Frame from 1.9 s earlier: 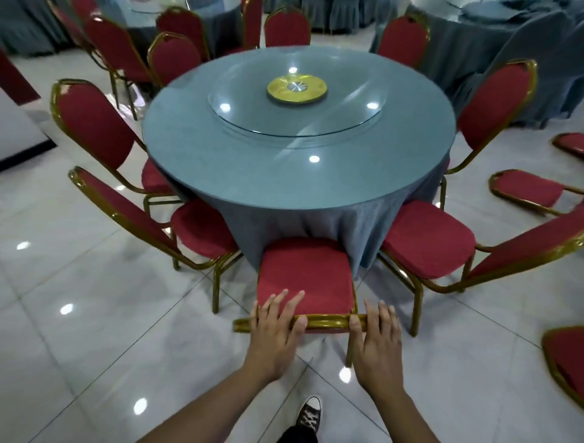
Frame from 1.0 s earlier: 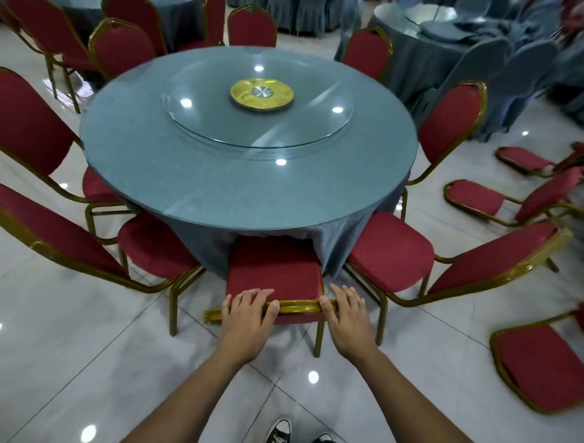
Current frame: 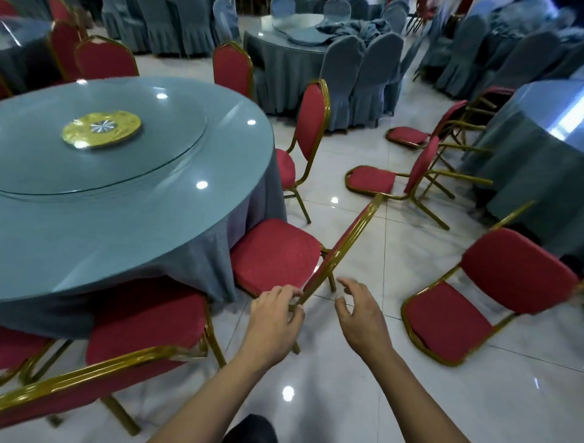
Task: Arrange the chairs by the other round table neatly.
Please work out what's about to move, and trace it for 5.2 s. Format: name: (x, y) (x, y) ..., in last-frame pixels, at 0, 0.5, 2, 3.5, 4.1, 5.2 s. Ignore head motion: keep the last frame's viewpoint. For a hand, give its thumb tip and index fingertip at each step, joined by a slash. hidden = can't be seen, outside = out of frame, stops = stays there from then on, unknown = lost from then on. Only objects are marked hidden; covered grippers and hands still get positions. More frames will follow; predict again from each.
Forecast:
red chair with gold frame: (297, 256) (294, 252) (264, 240) (263, 247) stops
red chair with gold frame: (304, 137) (304, 137) (304, 137) (301, 132) (286, 141) (277, 153)
left hand: (305, 300)/(308, 289) (350, 241)/(350, 233) (316, 188)/(299, 189) (350, 101)/(348, 100) (332, 86)/(323, 88) (319, 71)/(313, 86)
right hand: (342, 294)/(340, 276) (384, 234)/(381, 221) (327, 167)/(319, 167) (355, 94)/(349, 91) (327, 78)/(321, 71) (310, 72)/(300, 74)

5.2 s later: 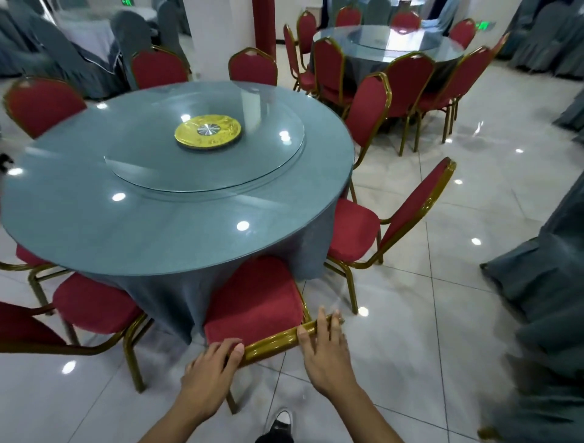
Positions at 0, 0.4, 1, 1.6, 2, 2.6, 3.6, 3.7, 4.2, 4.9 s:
red chair with gold frame: (260, 315) (274, 305) stops
red chair with gold frame: (383, 224) (383, 224) (389, 207) (382, 206) (379, 206) (371, 193) (372, 186) (372, 184) (380, 178) (381, 176)
red chair with gold frame: (367, 114) (367, 114) (367, 114) (367, 114) (367, 114) (367, 114) (367, 114) (367, 114) (373, 106) (371, 101)
left hand: (243, 341)/(248, 339) (353, 281)/(349, 280) (412, 209)/(412, 211) (451, 173)/(434, 182) (445, 169)/(429, 182) (429, 156)/(417, 168) (417, 140)/(412, 150) (415, 142)/(412, 151) (419, 139)/(413, 149) (412, 142)/(412, 151)
right hand: (304, 328)/(322, 305) (382, 282)/(381, 267) (442, 197)/(444, 185) (456, 160)/(457, 148) (447, 153)/(437, 153) (426, 140)/(414, 140) (415, 129)/(407, 126) (414, 119)/(408, 114) (392, 89)/(389, 89) (383, 90)/(381, 90)

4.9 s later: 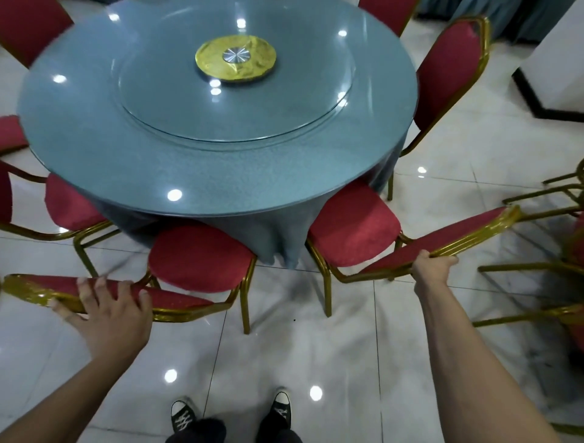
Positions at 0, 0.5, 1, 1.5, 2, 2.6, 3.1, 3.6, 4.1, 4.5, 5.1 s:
red chair with gold frame: (169, 274) (180, 278) (125, 292) (244, 234) (244, 234) hidden hidden hidden hidden hidden hidden
red chair with gold frame: (388, 237) (400, 240) (330, 257) hidden hidden hidden hidden hidden hidden hidden hidden
left hand: (138, 292)/(124, 295) (152, 299)/(143, 297) (78, 311)/(76, 296) outside outside outside outside outside outside outside outside
right hand: (427, 255)/(443, 256) (420, 264)/(430, 267) (217, 256)/(220, 237) outside outside outside outside outside outside outside outside

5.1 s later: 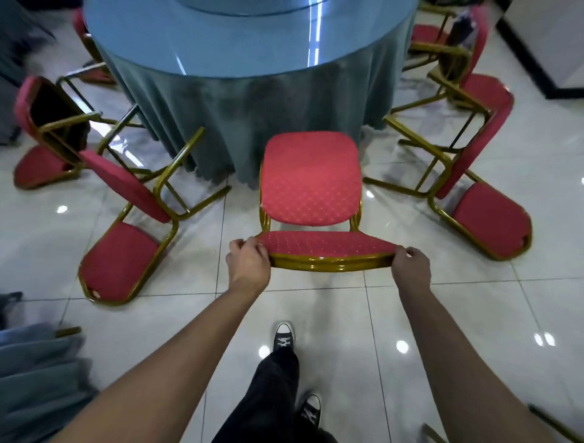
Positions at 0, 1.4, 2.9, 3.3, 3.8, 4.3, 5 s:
red chair with gold frame: (312, 206) (348, 151) stops
red chair with gold frame: (476, 183) (476, 183) (476, 183) (476, 183) (479, 214) (511, 205) outside
left hand: (261, 241)/(263, 244) (530, 105)/(533, 107) outside outside (505, 238)/(488, 238) (548, 229)/(519, 232) outside
right hand: (399, 244)/(398, 247) (571, 149)/(577, 135) outside outside (521, 208)/(519, 204) (552, 191)/(554, 197) outside

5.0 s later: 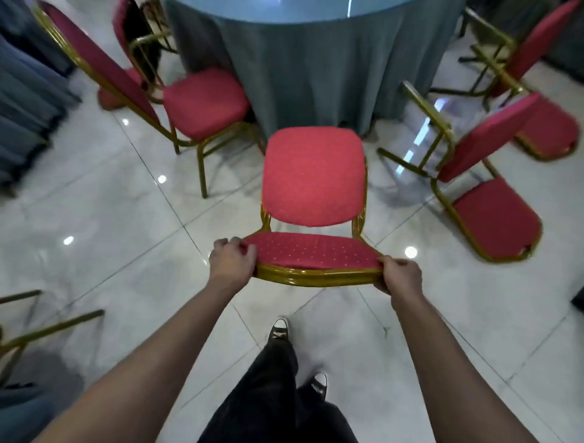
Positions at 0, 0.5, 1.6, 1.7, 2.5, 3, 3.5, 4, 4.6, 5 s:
red chair with gold frame: (314, 206) (313, 160) (306, 145) stops
red chair with gold frame: (485, 183) (485, 183) (485, 183) (485, 183) (485, 183) (485, 183) (485, 183) (485, 183) (488, 213) (534, 189)
left hand: (250, 241)/(247, 246) (265, 133)/(268, 138) (400, 57)/(402, 68) (442, 54)/(444, 63) outside outside outside (557, 225)/(545, 219) (495, 239)/(483, 230) (556, 223)/(535, 216)
right hand: (382, 250)/(386, 257) (382, 152)/(390, 147) (460, 78)/(459, 73) (498, 80)/(497, 74) outside outside outside (579, 210)/(571, 207) (532, 216)/(533, 222) outside

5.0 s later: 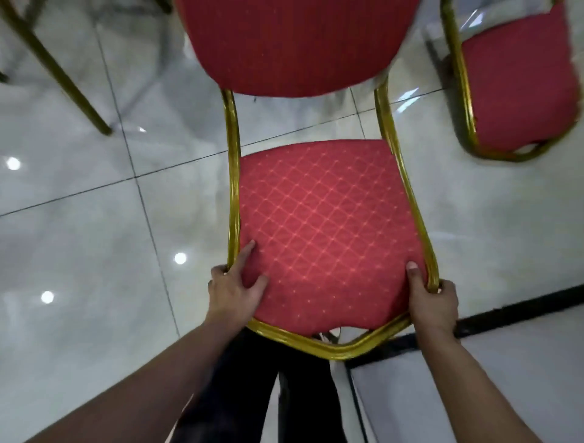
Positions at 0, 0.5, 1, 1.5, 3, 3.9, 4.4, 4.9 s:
red chair with gold frame: (321, 187) outside outside outside outside outside outside hidden

